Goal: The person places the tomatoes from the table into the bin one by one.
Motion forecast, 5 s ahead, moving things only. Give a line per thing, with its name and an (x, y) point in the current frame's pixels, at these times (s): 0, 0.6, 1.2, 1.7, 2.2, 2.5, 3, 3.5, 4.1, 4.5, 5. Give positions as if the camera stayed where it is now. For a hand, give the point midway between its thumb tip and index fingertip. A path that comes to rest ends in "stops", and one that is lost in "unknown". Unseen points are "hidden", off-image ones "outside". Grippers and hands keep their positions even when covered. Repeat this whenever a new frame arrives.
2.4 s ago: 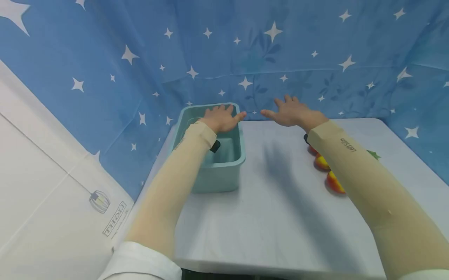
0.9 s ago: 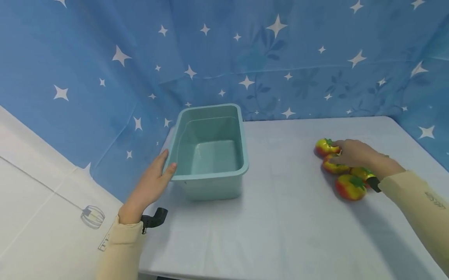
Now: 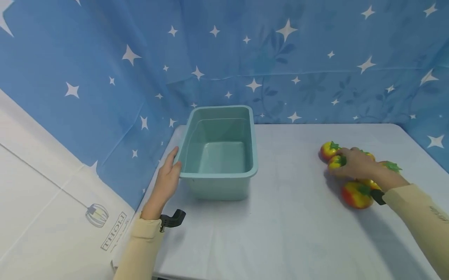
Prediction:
teal plastic bin: (220, 152) (227, 152) stops
red and yellow tomato: (338, 163) (303, 136) (257, 130) (233, 143) (225, 159) hidden hidden hidden hidden hidden hidden
red and yellow tomato: (330, 152) (330, 152) (330, 152) (330, 152) (330, 152) (330, 152) (330, 152) (330, 152) (330, 152) (330, 152) (322, 146)
left hand: (181, 153) (188, 151) stops
right hand: (338, 163) (302, 134) (259, 130) (235, 143) (225, 159) (225, 160) (266, 139) (319, 130) (328, 135) (330, 144) unknown

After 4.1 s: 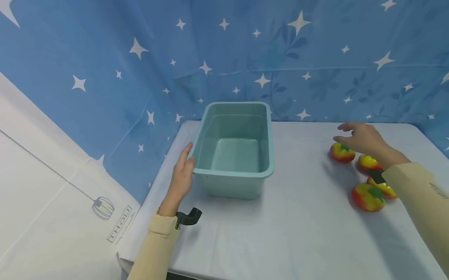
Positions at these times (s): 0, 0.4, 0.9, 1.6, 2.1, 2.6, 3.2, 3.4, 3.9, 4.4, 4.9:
red and yellow tomato: (342, 152) (342, 152) (332, 145) (317, 136) (290, 128) (273, 122) (254, 124) (246, 126) (231, 140) (226, 161) (237, 140)
right hand: (340, 135) (342, 144) unknown

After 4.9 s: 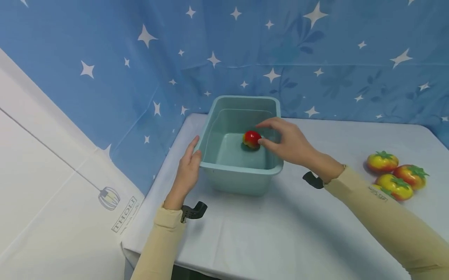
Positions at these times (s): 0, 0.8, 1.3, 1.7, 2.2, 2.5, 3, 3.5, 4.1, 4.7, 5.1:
red and yellow tomato: (379, 191) (379, 191) (379, 191) (379, 191) (371, 199) (370, 198) (369, 195) (356, 173) (316, 154) (290, 138) (274, 132)
right hand: (262, 136) (335, 123) (355, 151) (367, 173) (370, 190) (368, 195) (365, 188) (353, 166) (326, 148) (298, 132) (281, 126)

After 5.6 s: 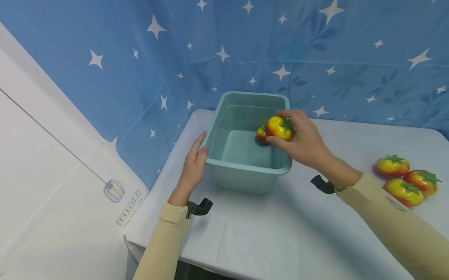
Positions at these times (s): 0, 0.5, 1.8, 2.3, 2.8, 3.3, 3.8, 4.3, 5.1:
red and yellow tomato: (280, 129) (262, 142) (266, 157) stops
red and yellow tomato: (403, 191) (403, 191) (403, 191) (403, 191) (403, 191) (403, 191) (410, 188) (410, 193) (379, 170)
right hand: (276, 127) (256, 140) (302, 134) (328, 137) (361, 154) (391, 173) (402, 187) (406, 191) (372, 164)

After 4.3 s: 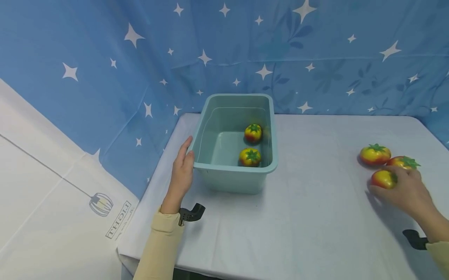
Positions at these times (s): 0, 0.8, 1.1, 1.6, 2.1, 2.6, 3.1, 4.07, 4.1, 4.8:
red and yellow tomato: (384, 180) (354, 160) (327, 153) (305, 138) (287, 127) (273, 129) (262, 131) hidden hidden (244, 143)
right hand: (388, 178) (354, 155) (328, 148) (307, 135) (288, 124) (271, 127) (258, 132) (247, 148) (248, 148) (261, 133)

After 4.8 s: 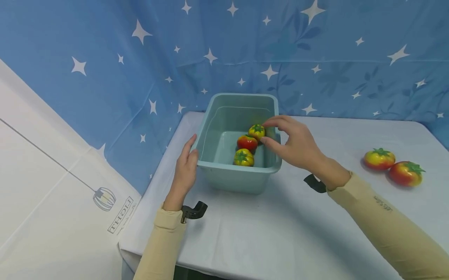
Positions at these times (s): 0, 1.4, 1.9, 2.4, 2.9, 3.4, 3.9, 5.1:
red and yellow tomato: (405, 173) (405, 173) (405, 173) (405, 170) (405, 173) (403, 164) (381, 148) (303, 126)
right hand: (266, 134) (390, 140) (403, 158) (408, 166) (407, 176) (404, 162) (376, 145) (300, 124)

